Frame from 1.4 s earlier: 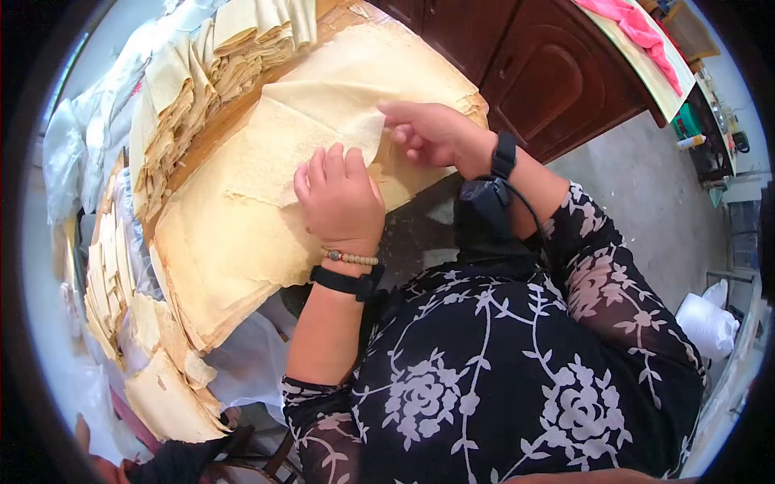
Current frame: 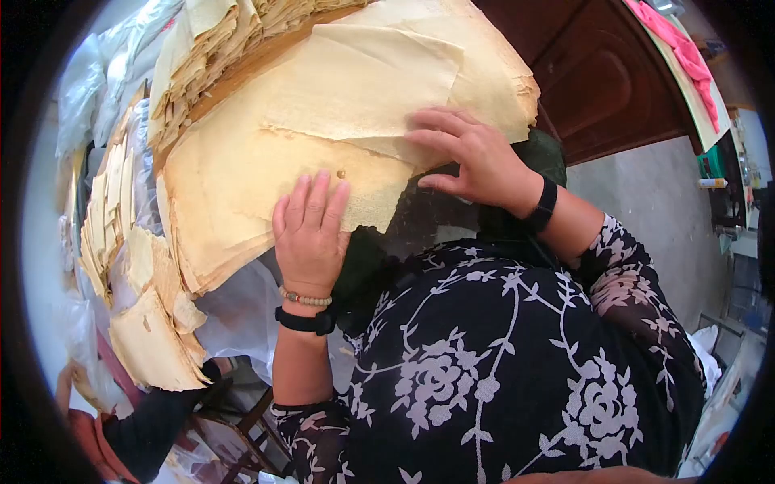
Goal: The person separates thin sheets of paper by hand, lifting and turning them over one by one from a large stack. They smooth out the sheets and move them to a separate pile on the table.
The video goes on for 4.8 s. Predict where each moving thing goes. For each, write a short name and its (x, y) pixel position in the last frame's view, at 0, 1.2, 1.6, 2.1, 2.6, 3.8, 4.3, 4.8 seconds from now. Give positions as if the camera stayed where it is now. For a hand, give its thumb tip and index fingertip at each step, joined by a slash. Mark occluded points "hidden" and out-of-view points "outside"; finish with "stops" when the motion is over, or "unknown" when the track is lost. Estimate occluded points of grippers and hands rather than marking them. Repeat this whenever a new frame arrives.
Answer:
small cream paper sheet: (363, 87) (376, 68) (370, 51) (377, 43) hidden hidden hidden hidden
thin yellowish paper sheet: (345, 169) (379, 120) (380, 107) (389, 92) (379, 102) outside hidden hidden
left hand: (335, 223)/(344, 184) (296, 169)/(290, 189) (311, 139)/(301, 153) (347, 150)/(350, 121) (307, 115)/(291, 121) outside (373, 258)/(379, 188) (335, 275)/(328, 245)
right hand: (434, 167)/(413, 136) (457, 108)/(458, 112) (457, 98)/(467, 88) (464, 110)/(441, 88) (459, 79)/(473, 83) (512, 80)/(505, 42) (530, 209)/(498, 221) (516, 175)/(493, 189)

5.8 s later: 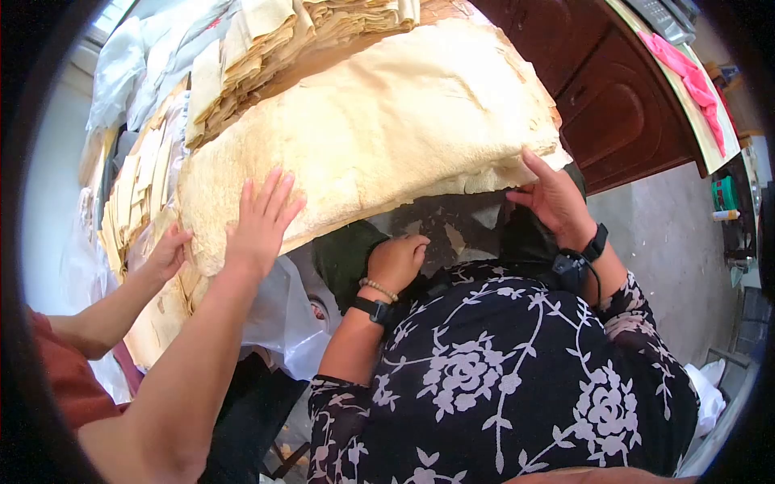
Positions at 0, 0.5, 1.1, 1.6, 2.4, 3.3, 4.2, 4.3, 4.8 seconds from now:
large ragged paper sheet: (369, 127) (371, 123) (376, 126) (396, 126) (394, 129) (346, 134) (466, 119) (469, 124) (386, 119)
left hand: (424, 248)/(425, 243) (408, 198)/(386, 149) (404, 194)/(378, 143) (403, 195)/(380, 143) (397, 194)/(382, 142) (393, 195)/(378, 147) (404, 162)/(389, 126) (419, 175)/(408, 127) (389, 158)/(392, 121)
right hand: (527, 157)/(513, 148) (519, 154)/(512, 144) (518, 159)/(511, 151) (524, 166)/(510, 166) (524, 180)/(513, 183) (518, 182)/(507, 188) (520, 153)/(508, 140) (521, 149)/(509, 136) (521, 161)/(509, 151)

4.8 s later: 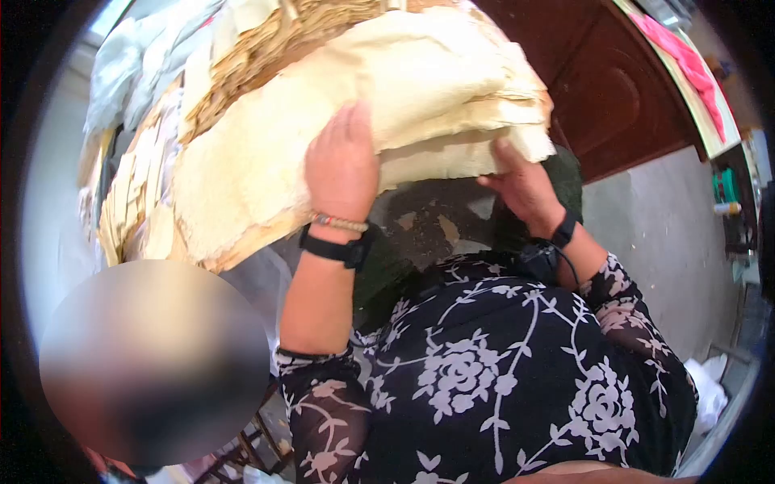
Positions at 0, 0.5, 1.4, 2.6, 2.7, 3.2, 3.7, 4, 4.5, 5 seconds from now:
large ragged paper sheet: (351, 103) (342, 101) (288, 151) (337, 133) (338, 135) (348, 136) (294, 72) (288, 109) (342, 106) (264, 117)
left hand: (366, 143)/(366, 106) (399, 167)/(385, 126) (388, 163)/(387, 139) (385, 216)/(374, 182) (318, 236)/(287, 217) (255, 258)/(240, 239) (135, 250)/(127, 213) (107, 163)/(110, 155) (206, 130)/(187, 94) (304, 176)/(316, 144)
right hand: (504, 142)/(494, 133) (469, 191)/(449, 199) (469, 211)/(450, 208) (509, 124)/(492, 114) (509, 121)/(493, 110) (525, 103)/(501, 96) outside outside (458, 186)/(414, 138) (465, 111)/(440, 107)

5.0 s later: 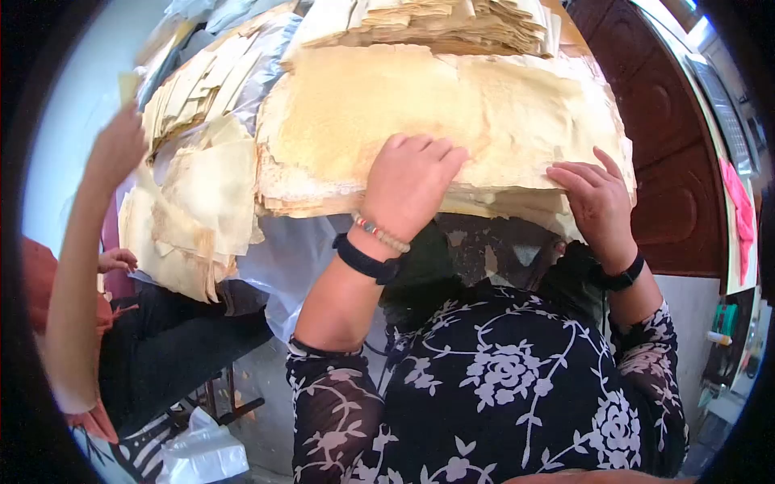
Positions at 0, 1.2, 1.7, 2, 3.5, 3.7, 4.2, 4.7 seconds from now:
large ragged paper sheet: (430, 115) (497, 108) (485, 92) (493, 103) (469, 95) (534, 71) (538, 108) (548, 119)
left hand: (443, 176)/(464, 158) (469, 171)/(470, 150) (390, 143)/(406, 117) (402, 156)/(416, 134) (364, 86)/(346, 91) (523, 127)/(533, 98) (513, 115)/(507, 79) (471, 105)/(442, 75)
right hand: (568, 186)/(555, 176) (508, 210)/(531, 139) (566, 84)/(551, 80) (537, 154)/(528, 122) (491, 152)/(482, 130) (599, 80)/(546, 83) (581, 119)/(598, 96) (619, 146)/(625, 133)

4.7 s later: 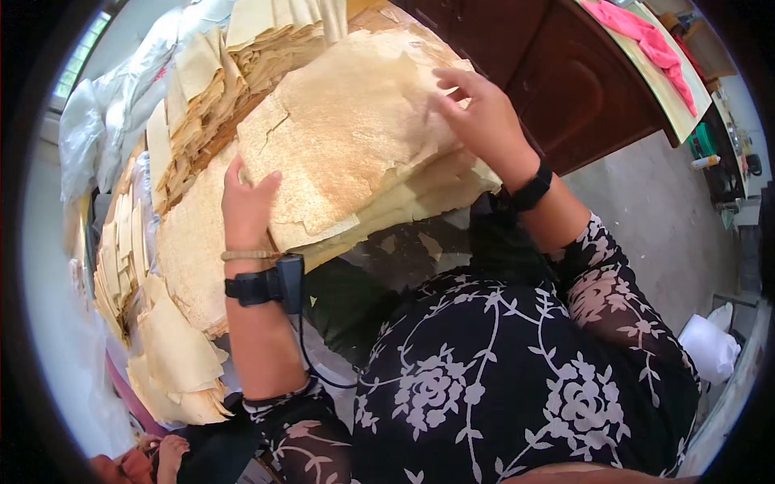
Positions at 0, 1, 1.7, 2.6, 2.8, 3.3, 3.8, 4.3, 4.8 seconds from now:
large ragged paper sheet: (345, 133) (274, 200) (261, 241) (234, 239) (239, 237) (231, 233) (221, 221) (229, 237) (237, 218)
left hand: (277, 175)/(248, 160) (268, 287)/(269, 264) (256, 305)/(252, 282) (218, 269)/(224, 262) (218, 268)/(224, 258) (210, 268)/(201, 260) (226, 268)/(218, 242) (205, 274)/(212, 263) (221, 269)/(187, 243)
right hand: (433, 101)/(437, 79) (352, 251)/(311, 194) (322, 235)/(277, 229) (242, 231)/(214, 211) (280, 254)/(238, 238) (267, 234)/(237, 209) (269, 214)/(237, 209) (250, 196)/(249, 192) (241, 188)/(256, 169)

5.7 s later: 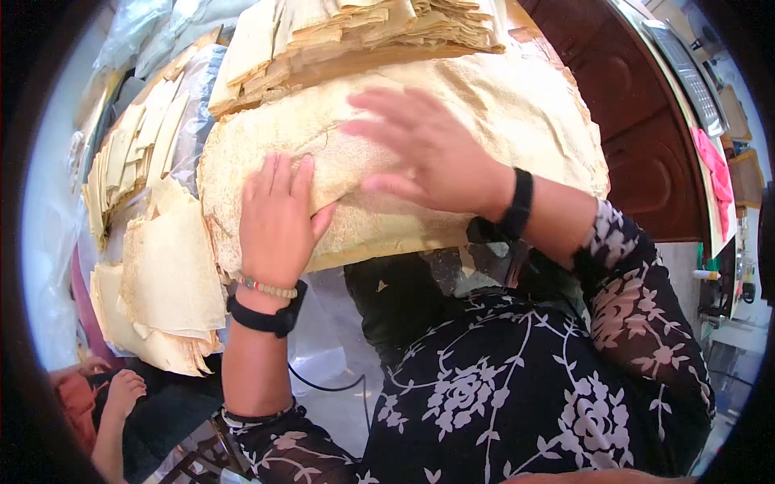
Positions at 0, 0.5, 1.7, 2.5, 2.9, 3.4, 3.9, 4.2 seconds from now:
large ragged paper sheet: (339, 163) (462, 128) hidden hidden hidden hidden hidden hidden
large wrinkled cream paper sheet: (509, 115) (509, 115) (509, 115) (562, 98) (531, 119) (479, 141) (525, 152) (576, 149)
left hand: (321, 206)/(304, 156) (425, 213)/(395, 144) (330, 40)/(326, 24) (488, 133)/(482, 110) (501, 181)/(515, 152) (461, 184)/(468, 154) (471, 193)/(477, 166) (519, 181)/(529, 149)
right hand: (374, 183)/(360, 123) (455, 144)/(428, 148) (536, 209)/(527, 159) (600, 196)/(606, 190) (532, 187)/(523, 162) (508, 194)/(501, 155) (560, 200)/(562, 182) (595, 161)/(597, 154)

